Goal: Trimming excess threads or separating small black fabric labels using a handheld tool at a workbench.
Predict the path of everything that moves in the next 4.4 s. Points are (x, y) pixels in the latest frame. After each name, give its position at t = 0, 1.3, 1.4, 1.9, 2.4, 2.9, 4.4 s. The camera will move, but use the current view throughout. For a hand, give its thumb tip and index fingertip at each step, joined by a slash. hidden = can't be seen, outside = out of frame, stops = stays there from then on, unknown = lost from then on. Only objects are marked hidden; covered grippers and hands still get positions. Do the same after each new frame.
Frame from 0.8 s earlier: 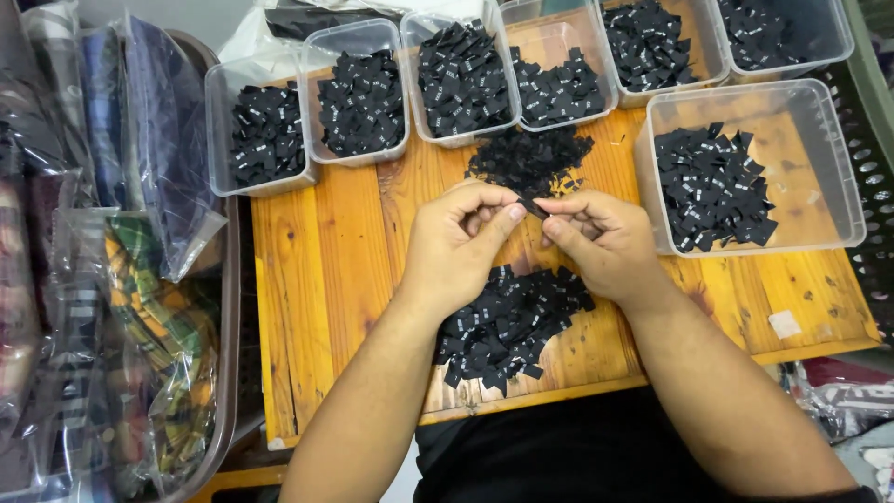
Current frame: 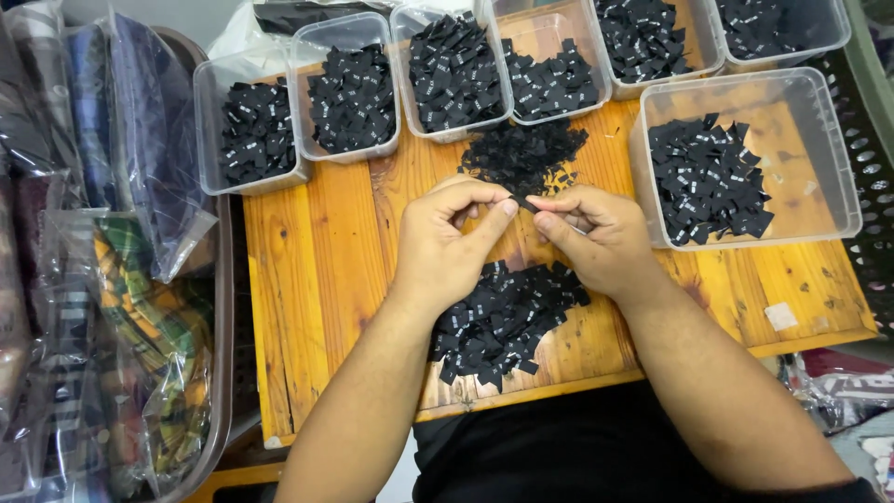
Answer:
left hand: (510, 206)/(511, 202) (506, 198)/(507, 180) (509, 200)/(510, 181) (509, 201)/(510, 186) (518, 207)/(517, 192) (518, 205)/(516, 193) (506, 218)/(510, 215)
right hand: (540, 215)/(534, 201) (548, 211)/(542, 192) (546, 212)/(540, 195) (545, 210)/(538, 194) (542, 213)/(535, 196) (543, 215)/(538, 200) (537, 220)/(534, 219)

